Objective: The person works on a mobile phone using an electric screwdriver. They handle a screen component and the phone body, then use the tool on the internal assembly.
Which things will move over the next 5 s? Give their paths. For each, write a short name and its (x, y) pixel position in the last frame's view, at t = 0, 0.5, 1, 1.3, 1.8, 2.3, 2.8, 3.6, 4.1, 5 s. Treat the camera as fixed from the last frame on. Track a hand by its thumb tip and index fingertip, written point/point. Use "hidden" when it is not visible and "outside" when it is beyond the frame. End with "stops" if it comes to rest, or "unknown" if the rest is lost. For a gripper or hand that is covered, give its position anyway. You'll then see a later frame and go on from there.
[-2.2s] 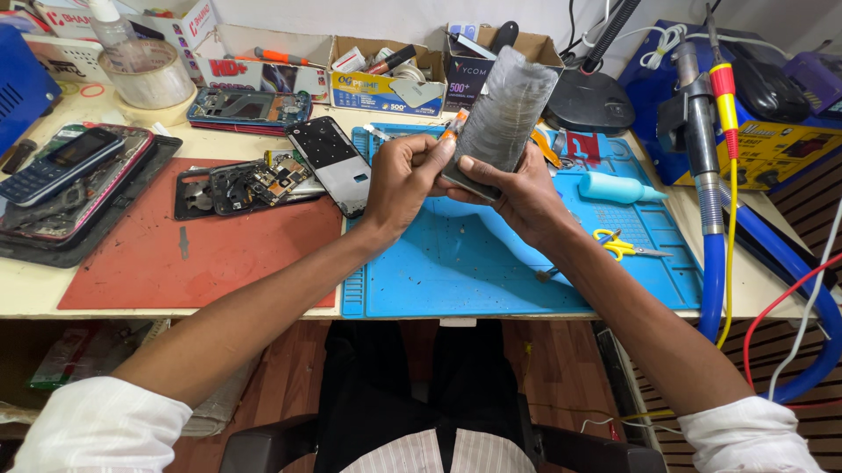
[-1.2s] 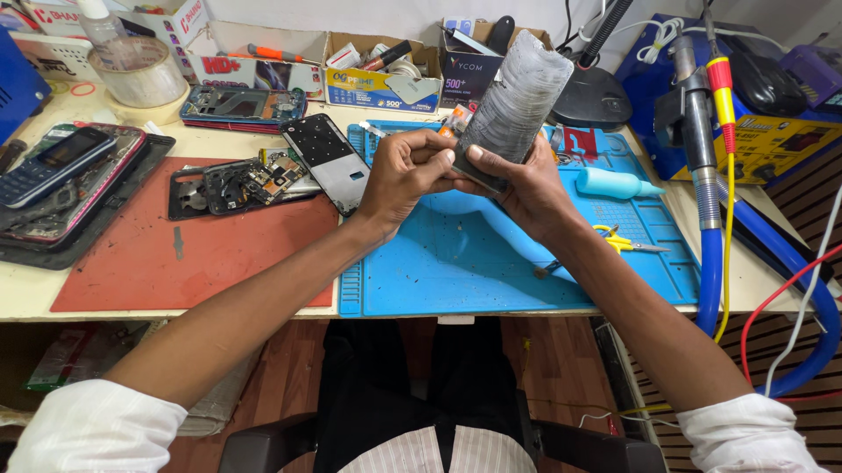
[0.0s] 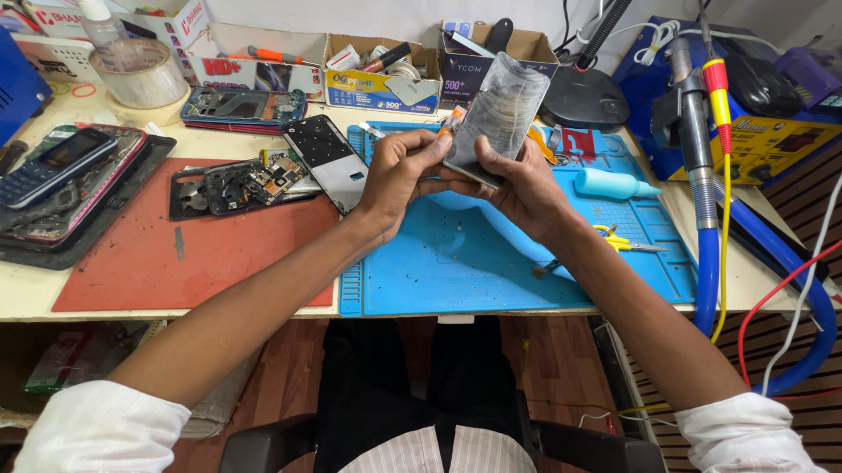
dark phone screen panel: (497, 120) (461, 102) (438, 201) (436, 219) (438, 227) (442, 206) (434, 206) stops
silver electric screwdriver: hidden (508, 189) (508, 189) (506, 186) (520, 137) (533, 119) (561, 105) (545, 119) stops
left hand: (447, 139)/(455, 154) (391, 97)/(400, 110) (415, 127)/(402, 123) (435, 151)/(424, 139) (447, 164)/(441, 149) (449, 151)/(461, 135) (452, 158)/(462, 128) (453, 157)/(457, 135) stops
right hand: (482, 139)/(466, 132) (544, 94)/(519, 113) (487, 145)/(496, 148) (500, 173)/(511, 170) (533, 116)/(511, 119) (543, 112)/(527, 105) (540, 106)/(546, 97) (516, 117)/(526, 112) (513, 119)/(527, 114) (509, 121)/(521, 117)

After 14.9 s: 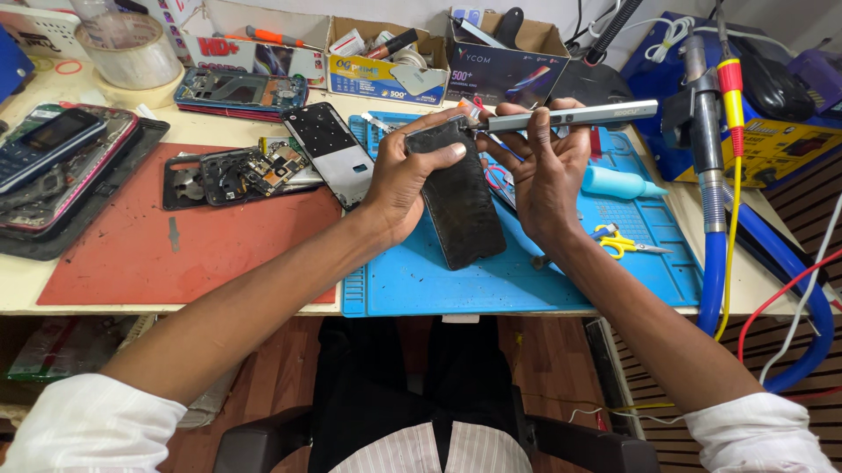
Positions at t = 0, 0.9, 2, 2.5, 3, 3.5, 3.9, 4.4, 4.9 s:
dark phone screen panel: (455, 193) (440, 190) stops
left hand: (459, 153)/(464, 111) (448, 147)/(448, 135) stops
right hand: (545, 112)/(552, 106) (535, 115)/(547, 112) (530, 117)/(543, 112) (530, 119)/(542, 115) stops

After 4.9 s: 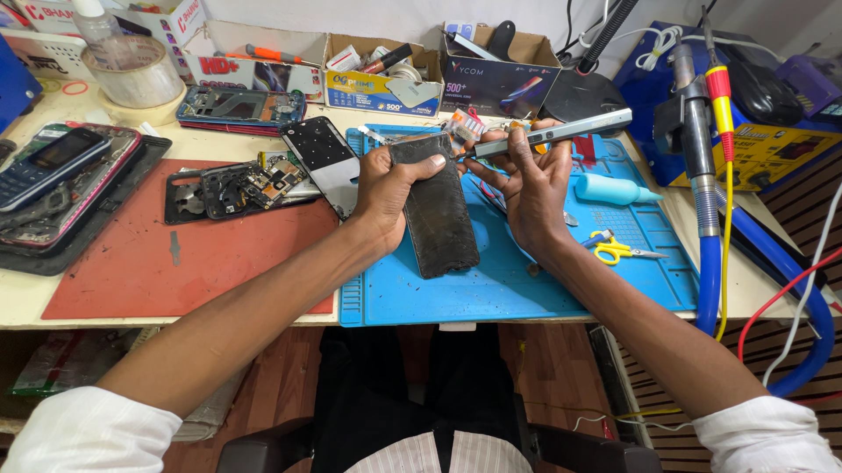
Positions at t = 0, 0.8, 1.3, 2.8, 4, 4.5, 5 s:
dark phone screen panel: (434, 206) (438, 204) (440, 204) (452, 198) stops

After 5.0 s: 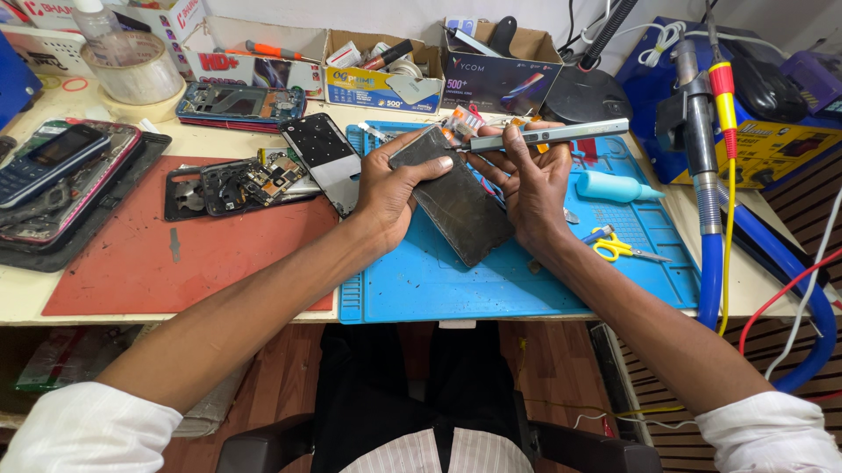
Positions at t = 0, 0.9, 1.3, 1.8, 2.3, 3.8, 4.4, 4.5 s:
dark phone screen panel: (451, 196) (450, 195) (449, 195) (435, 198) stops

